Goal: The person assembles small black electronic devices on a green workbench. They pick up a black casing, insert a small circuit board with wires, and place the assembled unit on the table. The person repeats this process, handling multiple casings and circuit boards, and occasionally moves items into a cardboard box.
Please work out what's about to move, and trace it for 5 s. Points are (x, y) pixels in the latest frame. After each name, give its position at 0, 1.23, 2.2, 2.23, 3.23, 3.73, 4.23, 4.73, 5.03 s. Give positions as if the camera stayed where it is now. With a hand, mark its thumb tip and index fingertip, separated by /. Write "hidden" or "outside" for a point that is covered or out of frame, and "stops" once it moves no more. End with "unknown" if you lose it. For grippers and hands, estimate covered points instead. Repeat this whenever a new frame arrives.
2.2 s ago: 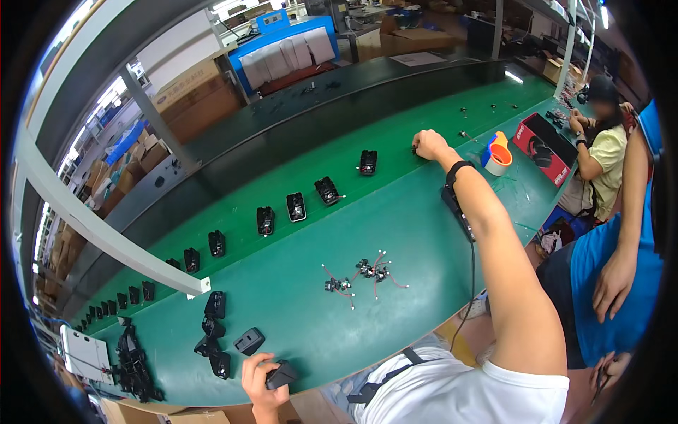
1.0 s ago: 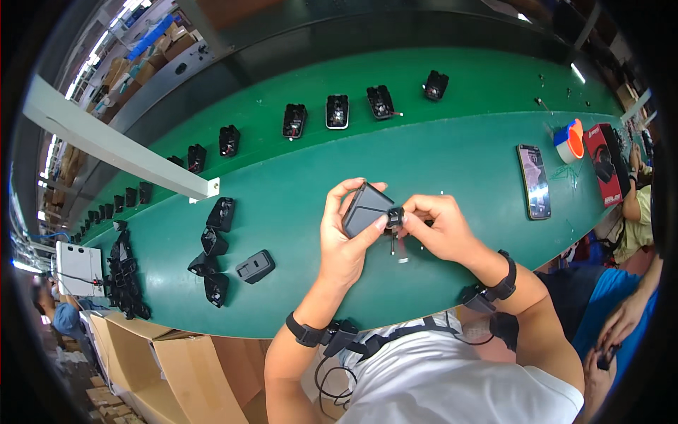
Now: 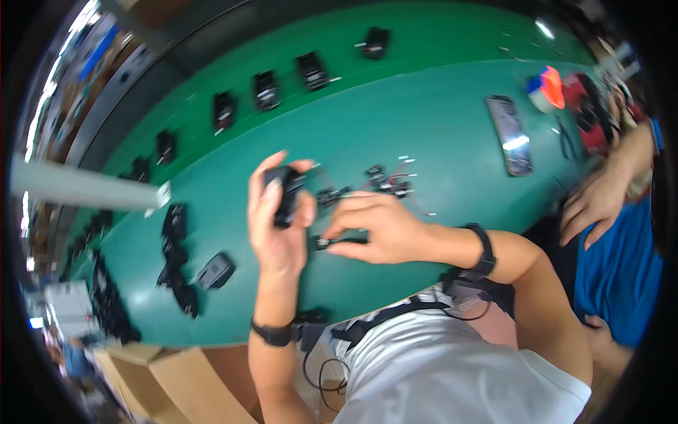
black plastic casing: (284, 195) (317, 188) (348, 161) (347, 160) (349, 47) (417, 23) (392, 35) stops
black plastic casing: (216, 271) (216, 271) (216, 271) (216, 271) (216, 271) (227, 263) (253, 244) (283, 213) (280, 213)
small circuit board with wires: (322, 243) (340, 203) hidden hidden hidden hidden hidden hidden hidden
small circuit board with wires: hidden hidden hidden hidden hidden hidden (494, 52) (494, 52) (475, 47)
left hand: (268, 185)/(283, 155) (324, 194)/(313, 157) (336, 170)/(340, 152) (338, 170)/(341, 152) (292, 204)/(267, 171) (253, 246)/(222, 235) (259, 218)/(260, 198) (276, 190)/(283, 180) (274, 190)/(281, 180)
right hand: (336, 249)/(330, 236) (352, 209)/(346, 199) (370, 200)/(354, 182) (370, 200)/(352, 182) (382, 67)/(368, 51) (430, 34)/(421, 19) (319, 67)/(316, 55) (487, 49)/(484, 32) (470, 49)/(471, 48)

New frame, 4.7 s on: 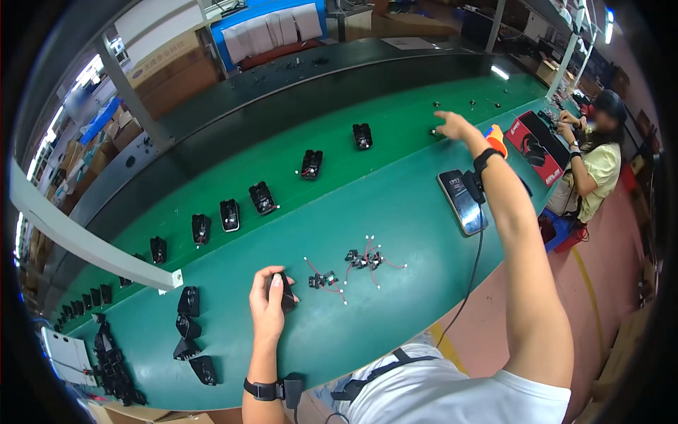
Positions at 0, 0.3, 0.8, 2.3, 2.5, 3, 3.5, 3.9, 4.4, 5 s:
black plastic casing: (283, 293) (280, 293) (299, 296) (299, 280) (292, 287) (299, 288) (293, 288) (281, 285) (282, 297) (379, 134)
small circuit board with wires: (434, 132) (419, 134) (297, 277) (308, 277) (303, 281) (309, 292) hidden hidden hidden hidden
left hand: (274, 276)/(279, 269) (273, 277)/(278, 269) (307, 279)/(310, 266) (306, 288)/(307, 261) (303, 281)/(312, 265) (311, 282)/(316, 262) (310, 278)/(311, 261) (296, 276)/(294, 255) (301, 279)/(295, 259) (213, 300)/(189, 291)
right hand: (433, 128)/(429, 113) (419, 133)/(420, 131) (323, 266)/(321, 262) (336, 273)/(334, 266) (336, 290)/(334, 284) (334, 297)/(330, 291) (338, 308)/(325, 293) (335, 292)/(330, 291) (337, 295)/(325, 292) (380, 146)/(380, 138)

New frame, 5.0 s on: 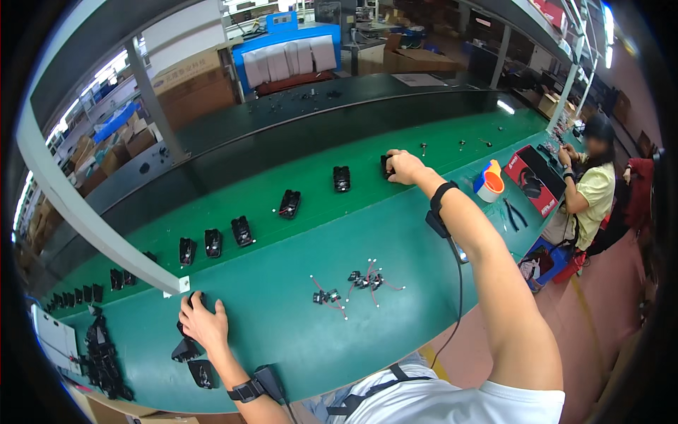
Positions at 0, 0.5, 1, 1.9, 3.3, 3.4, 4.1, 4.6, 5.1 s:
black plastic casing: (389, 166) (413, 180) stops
black plastic casing: (194, 304) (206, 306) (220, 285) (285, 306) (511, 273) (512, 274) (475, 270) (464, 264) (451, 274)
small circuit board with wires: (424, 146) (424, 146) hidden hidden (524, 261) (526, 262) (500, 263) (494, 257) (478, 268)
left hand: (218, 307)/(197, 295) (218, 302)/(204, 298) (230, 283)/(216, 277) (299, 308)/(292, 298) (515, 283)/(526, 259) (514, 281)/(524, 260) (484, 267)/(493, 251) (472, 258)/(479, 241) (458, 273)/(466, 256)
right hand: (390, 178)/(390, 170) (419, 166)/(416, 161) (416, 151)/(416, 147) (304, 298)/(298, 287) (519, 263)/(525, 259) (519, 263)/(524, 259) (521, 266)/(515, 245) (509, 267)/(499, 267) (479, 267)/(471, 262)

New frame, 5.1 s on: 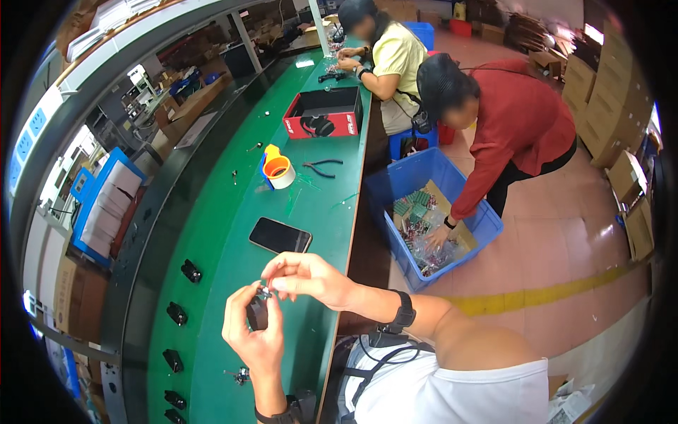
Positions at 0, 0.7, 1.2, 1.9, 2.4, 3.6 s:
black plastic casing: (257, 311) (253, 349) (241, 355) (222, 365) (222, 380) (217, 372)
small circuit board with wires: (264, 291) (258, 333) (252, 336) (240, 363) (220, 383) hidden
left hand: (268, 299)/(255, 286) (263, 338)/(251, 325) (252, 350)/(235, 327) (247, 374)/(201, 347) (218, 395)/(207, 360) (215, 383)/(197, 358)
right hand: (277, 281)/(271, 281) (259, 329)/(259, 330) (256, 328)/(256, 326) (245, 360)/(243, 359) (223, 376)/(214, 375) (238, 379)/(223, 377)

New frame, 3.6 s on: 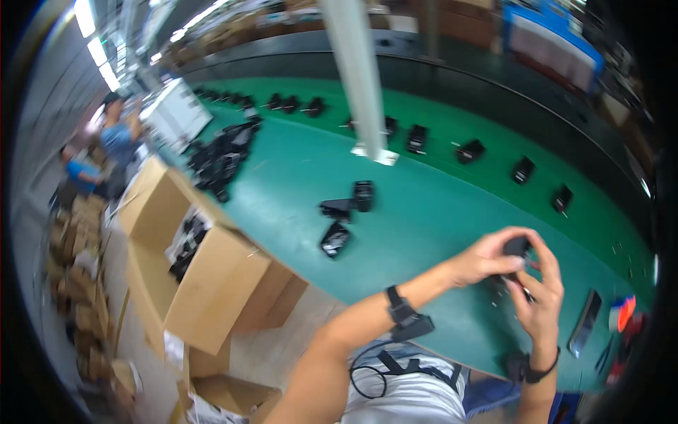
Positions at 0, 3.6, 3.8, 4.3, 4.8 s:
black plastic casing: (515, 252) (572, 206) stops
black plastic casing: (335, 240) hidden (429, 254) (408, 262) (505, 240)
black plastic casing: (337, 209) hidden hidden (437, 246) (434, 247)
small circuit board with wires: hidden (538, 279) (531, 276) (525, 276) (537, 240)
left hand: (521, 264)/(535, 233) (411, 236)/(418, 212) (438, 261)/(447, 222) (416, 271)/(410, 242) (514, 263)/(510, 215)
right hand: (512, 286)/(520, 270) (537, 276)/(538, 272) (535, 277)/(536, 272) (521, 282)/(525, 265) (533, 249)/(537, 230)

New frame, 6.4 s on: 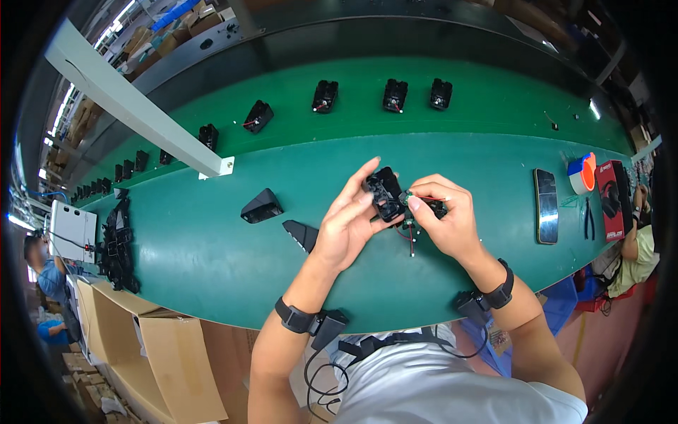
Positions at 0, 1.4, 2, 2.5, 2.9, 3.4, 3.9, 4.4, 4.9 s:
black plastic casing: (386, 194) (389, 197) (390, 202) (389, 207) (401, 197) (396, 200) (440, 91) (475, 102) (475, 102)
black plastic casing: (302, 235) (302, 235) (302, 235) (302, 235) (302, 235) (302, 235) (302, 238) (303, 241) (325, 241)
small circuit board with wires: (406, 198) (394, 208) (393, 213) hidden hidden hidden hidden hidden hidden
small circuit board with wires: hidden (547, 125) (547, 125) (547, 125) (547, 125) (547, 125) (547, 125) (547, 125) (516, 91)
left hand: (369, 193)/(377, 162) (378, 193)/(386, 170) (386, 196)/(392, 174) (383, 197)/(384, 171) (386, 202)/(382, 165) (390, 209)/(381, 176) (357, 224)/(348, 184) (310, 253)/(308, 230) (333, 250)/(330, 221)
right hand: (411, 201)/(409, 194) (400, 211)/(400, 197) (404, 214)/(405, 208) (396, 238)/(392, 214) (428, 205)/(407, 211) (428, 199)/(402, 198) (438, 117)/(441, 105) (487, 95)/(491, 85) (498, 103)/(496, 96)

